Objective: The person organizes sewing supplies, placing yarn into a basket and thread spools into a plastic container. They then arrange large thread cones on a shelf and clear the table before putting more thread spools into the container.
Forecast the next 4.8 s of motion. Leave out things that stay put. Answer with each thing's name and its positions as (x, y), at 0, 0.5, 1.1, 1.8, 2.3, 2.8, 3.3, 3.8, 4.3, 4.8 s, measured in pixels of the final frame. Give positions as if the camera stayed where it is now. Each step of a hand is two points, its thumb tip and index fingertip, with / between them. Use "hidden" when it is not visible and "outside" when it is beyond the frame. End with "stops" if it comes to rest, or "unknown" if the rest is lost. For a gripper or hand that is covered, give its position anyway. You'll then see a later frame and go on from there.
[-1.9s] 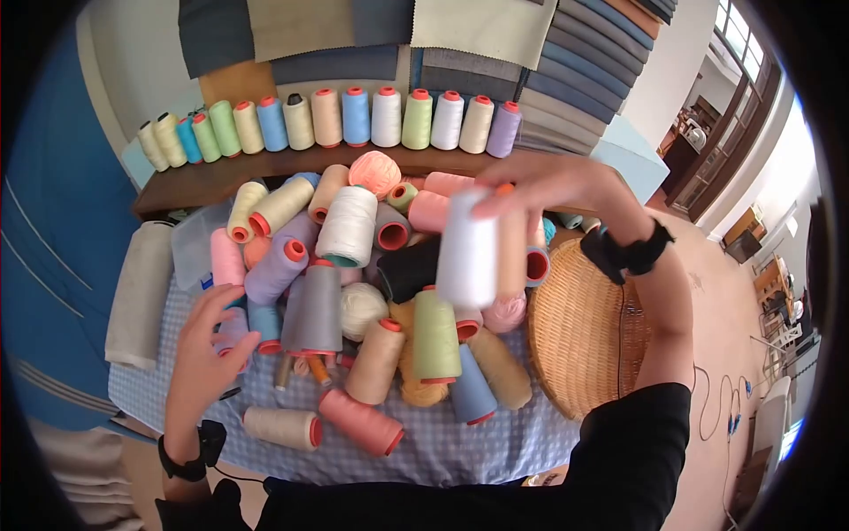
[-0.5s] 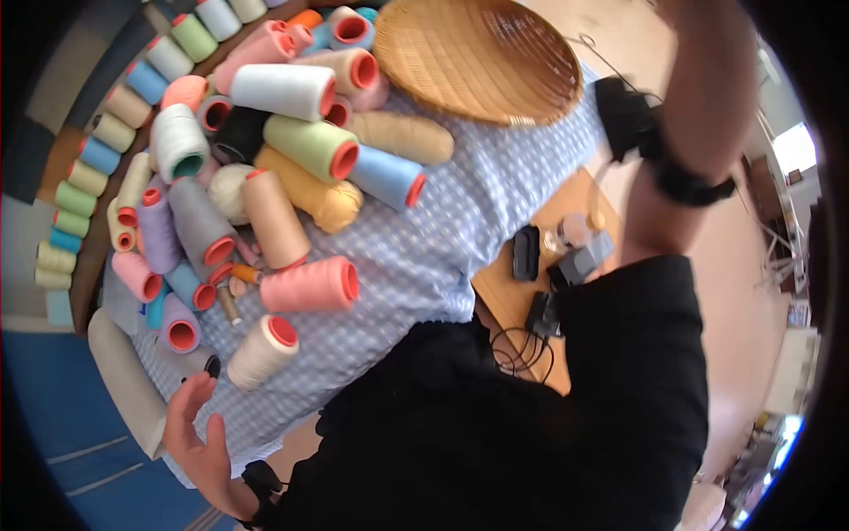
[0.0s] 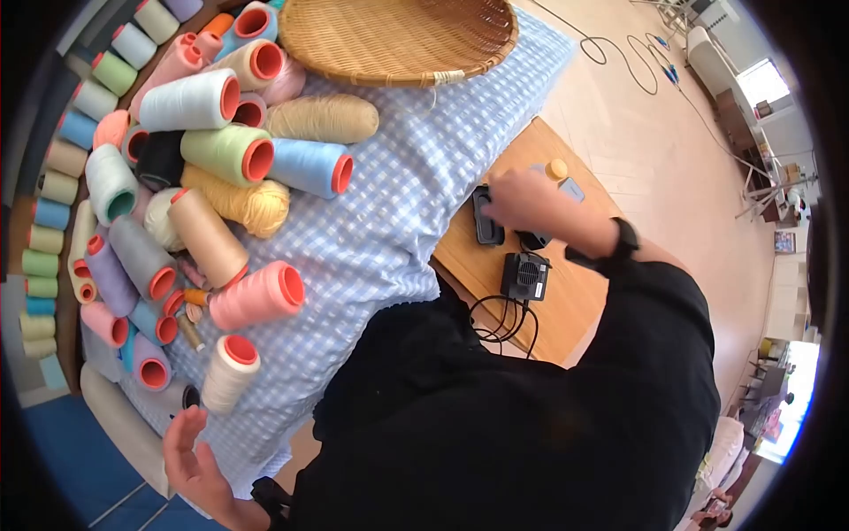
small black case: (487, 215) (471, 223) (476, 230) (367, 308) hidden hidden hidden hidden hidden hidden
purple thread cone: (183, 7) (183, 7) (183, 7) (183, 7) (183, 7) (192, 4) (29, 245) (74, 243) (77, 236) (77, 236)
cream thread cone with red core: (155, 20) (155, 20) (155, 20) (155, 20) (155, 20) (174, 15) (47, 233) (113, 300) (121, 294) (121, 294)
white thread cone with red core: (133, 45) (133, 45) (133, 45) (133, 45) (133, 45) (133, 45) (133, 45) (133, 45) (137, 50) (48, 132)
light green thread cone: (113, 72) (113, 72) (113, 72) (113, 72) (113, 72) (113, 72) (113, 72) (113, 72) (116, 75) (33, 166)
left hand: (201, 440)/(178, 410) (207, 441)/(182, 409) (211, 435)/(182, 411) (185, 427)/(158, 406) (166, 449)/(147, 439) (151, 454)/(135, 440) (140, 438)/(118, 421) (137, 370)/(100, 334) (107, 417)/(87, 390) (84, 403)/(49, 376)
right hand: (488, 210)/(509, 194) (490, 247)/(489, 198) (494, 252)/(483, 207) (211, 90)/(227, 54) (147, 21)/outside (168, 11)/outside (44, 261)/(31, 245) (52, 231)/(54, 222) (96, 85)/(114, 48) unknown

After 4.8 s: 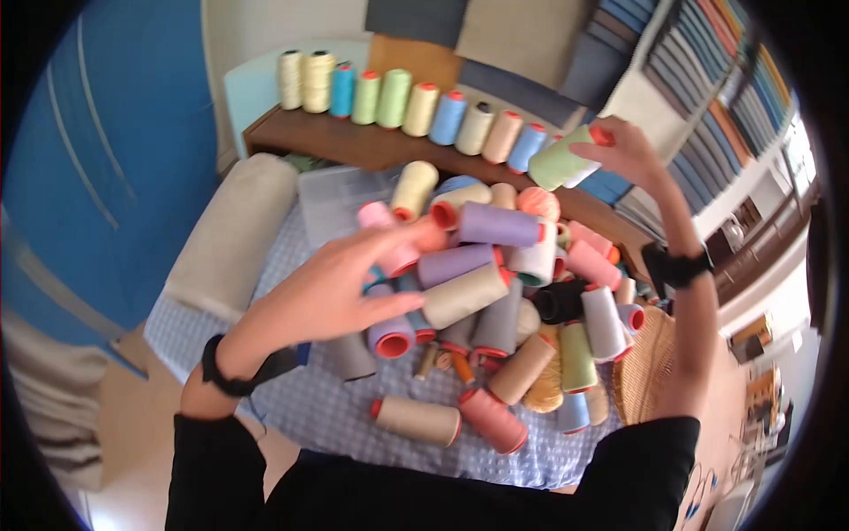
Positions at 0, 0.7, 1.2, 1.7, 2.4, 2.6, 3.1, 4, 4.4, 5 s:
white thread cone with red core: (581, 170) (551, 164) (571, 243) stops
light green thread cone: (562, 158) (337, 177) (374, 182) stops
white thread cone with red core: (548, 159) (548, 159) (548, 159) (546, 165) (434, 182) (419, 188) (458, 175) stops
light blue thread cone: (527, 147) (527, 147) (527, 147) (524, 150) (406, 152) (368, 187) (319, 252) stops
peach thread cone: (501, 138) (501, 138) (501, 138) (501, 138) (501, 138) (501, 138) (501, 138) (501, 134) (423, 255) (432, 366)
cream thread cone with black tip: (475, 129) (475, 129) (475, 129) (475, 129) (475, 129) (475, 129) (475, 129) (475, 113) (382, 203) (374, 235)
left hand: (416, 304)/(427, 227) (346, 200)/(329, 170) (373, 195)/(364, 170) (363, 173)/(353, 155) (402, 182)/(395, 133) (378, 209)/(372, 172) (350, 244)/(342, 218) (383, 202)/(374, 155) (381, 243)/(388, 198) (375, 262)/(374, 220)
right hand: (573, 151)/(590, 144) (560, 154)/(569, 147) (571, 221)/(578, 220) (522, 138)/(546, 130) (428, 156)/(435, 135) (416, 172)/(415, 159) (467, 153)/(461, 151) (483, 111)/(500, 105) (414, 256)/(423, 216) (439, 372)/(423, 341)

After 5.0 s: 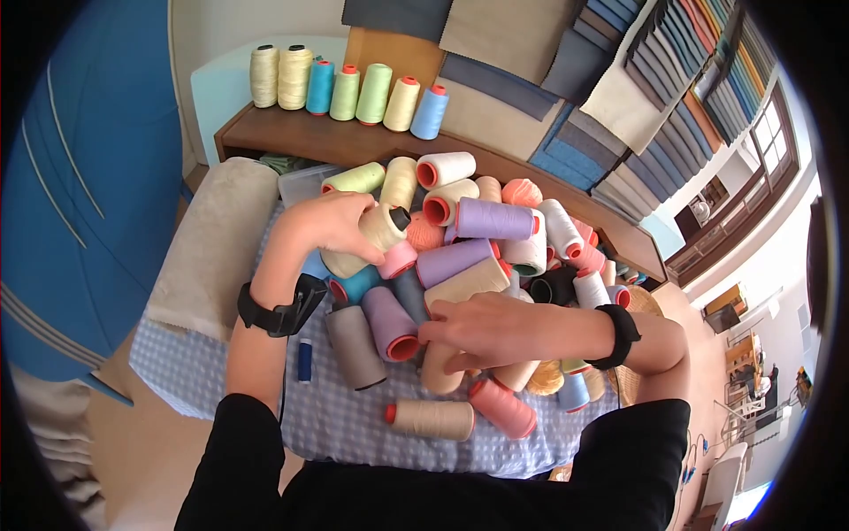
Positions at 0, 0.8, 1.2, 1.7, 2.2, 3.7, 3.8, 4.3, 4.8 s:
cream thread cone with black tip: (371, 236) (375, 271) stops
light blue thread cone: (428, 112) (427, 121) (430, 122) (560, 181) (507, 376) (487, 385) stops
pale yellow thread cone with red core: (401, 104) (400, 105) (404, 108) (554, 155) (535, 385) (549, 290) stops
turquoise thread cone: (320, 86) (320, 86) (320, 86) (320, 86) (320, 86) (320, 86) (320, 86) (311, 100) (301, 117)
left hand: (380, 266)/(370, 222) (387, 268)/(384, 223) (392, 233)/(388, 204) (398, 210)/(389, 187) (410, 233)/(407, 206) (403, 231)/(395, 190) (401, 224)/(387, 185) (365, 88)/(349, 62) (355, 88)/(339, 69)
right hand: (457, 370)/(437, 341) (391, 102)/(413, 77) (405, 100)/(423, 99) (576, 161)/(571, 152) (564, 376)/(538, 338) (514, 391)/(520, 357) (514, 391)/(515, 362) (525, 349)/(526, 327) (539, 329)/(546, 305)

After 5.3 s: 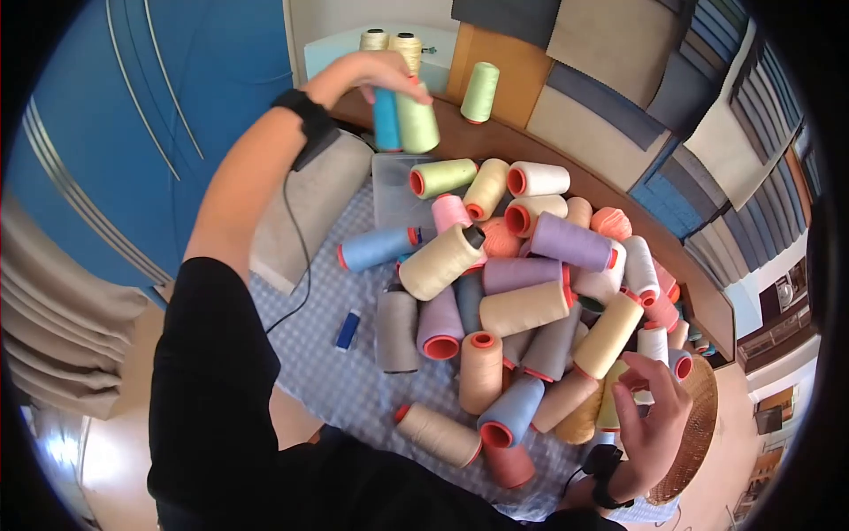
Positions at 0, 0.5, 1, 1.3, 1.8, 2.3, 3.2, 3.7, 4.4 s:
tall light green thread cone: (480, 92) (480, 92) (481, 92) (483, 96) (487, 176) (465, 189) stops
light green thread cone: (415, 118) (365, 197) stops
turquoise thread cone: (386, 119) (343, 201) (340, 204) (340, 204) (340, 204) (340, 204) (340, 204) hidden hidden
large glossy yellow thread cone: (406, 53) (406, 53) (406, 53) (406, 53) (406, 53) (406, 53) (403, 63) (397, 65) (509, 39)
large glossy cream thread cone: (374, 44) (374, 44) (374, 44) (374, 44) (374, 44) (374, 44) (372, 70) (368, 68) hidden
left hand: (428, 106)/(405, 95) (373, 179)/(378, 169) (486, 92)/(479, 62) (493, 94)/(486, 70) (511, 163)/(482, 149) (475, 165)/(432, 159) (399, 53)/(395, 31) (385, 54)/(393, 41) (479, 17)/(476, 10)
right hand: (614, 390)/(629, 361) (608, 404)/(627, 371) (626, 389)/(645, 358) (641, 389)/(658, 360) (634, 410)/(655, 378) (635, 388)/(648, 360) (647, 369)/(658, 344) (646, 364)/(661, 348) (663, 401)/(683, 382)

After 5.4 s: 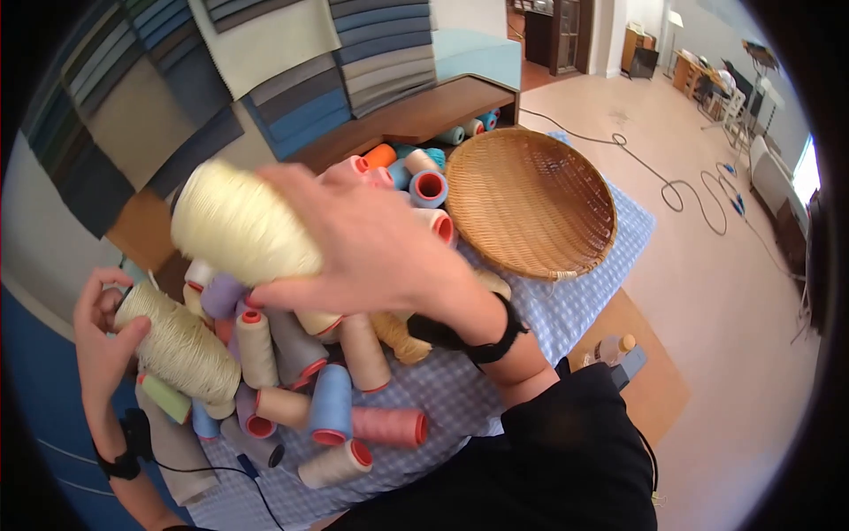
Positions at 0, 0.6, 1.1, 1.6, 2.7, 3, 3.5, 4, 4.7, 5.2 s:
large glossy yellow thread cone: (245, 228) (396, 59) (458, 66) (464, 60) stops
large glossy cream thread cone: (175, 342) (189, 283) (220, 206) (239, 190) (247, 167) (275, 134) (397, 77) (441, 64) stops
left hand: (142, 316)/(124, 273) (164, 238)/(148, 214) (174, 163)/(158, 151) (189, 150)/(174, 137) (205, 136)/(189, 124) (245, 122)/(226, 112) (290, 136)/(286, 107) (286, 160)/(280, 139) (285, 192)/(291, 161) (284, 204)/(294, 173)
right hand: (275, 286)/(278, 168) (382, 66)/(408, 62) (449, 73)/(466, 68) (456, 68)/(476, 58) (477, 70)/(479, 65) (415, 87)/(424, 84) (390, 96)/(404, 76) (431, 78)/(457, 64) (440, 84)/(462, 72) (446, 85)/(459, 82)

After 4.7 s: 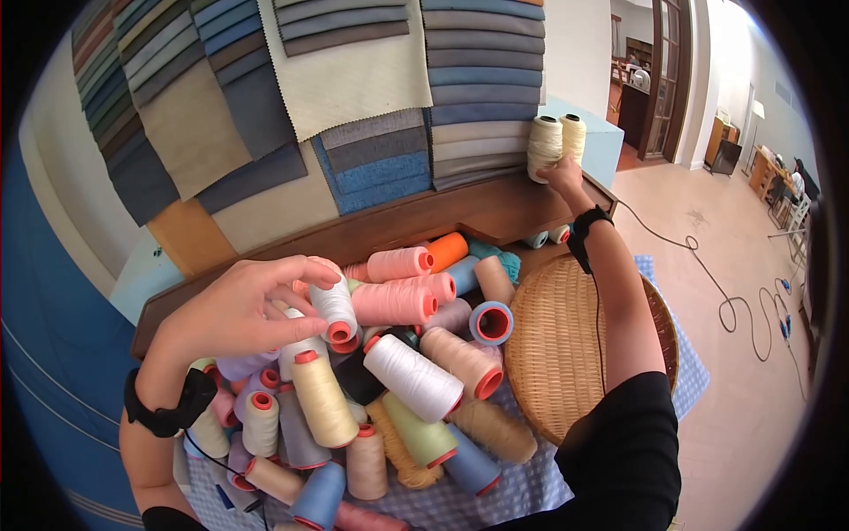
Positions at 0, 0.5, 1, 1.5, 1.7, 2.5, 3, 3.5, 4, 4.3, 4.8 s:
white thread cone with red core: (414, 377) (414, 377) (414, 377) (414, 377) (414, 377) (508, 176) (513, 161) (516, 155) stops
pale yellow thread cone with red core: (325, 398) (325, 398) (325, 398) (325, 398) (323, 400) (259, 338) (360, 257) (372, 264) (355, 254) (388, 206) (496, 169)
left hand: (315, 328)/(333, 279) (312, 340)/(333, 295) (313, 344)/(334, 297) (303, 356)/(300, 314) (314, 392)/(304, 349) (252, 354)/(243, 299) (358, 266)/(350, 220) (374, 276)/(365, 226) (361, 264)/(350, 218) (373, 242)/(367, 193) (362, 290)/(362, 264)
right hand: (536, 171)/(561, 161) (541, 173)/(556, 172) (544, 171)/(552, 176) (457, 229)/(468, 231) (378, 383)/(383, 332) (490, 172)/(524, 151) (513, 165)/(530, 150) (521, 169)/(521, 169) (469, 182)/(472, 180) (390, 249)/(396, 212) (481, 182)/(504, 166)

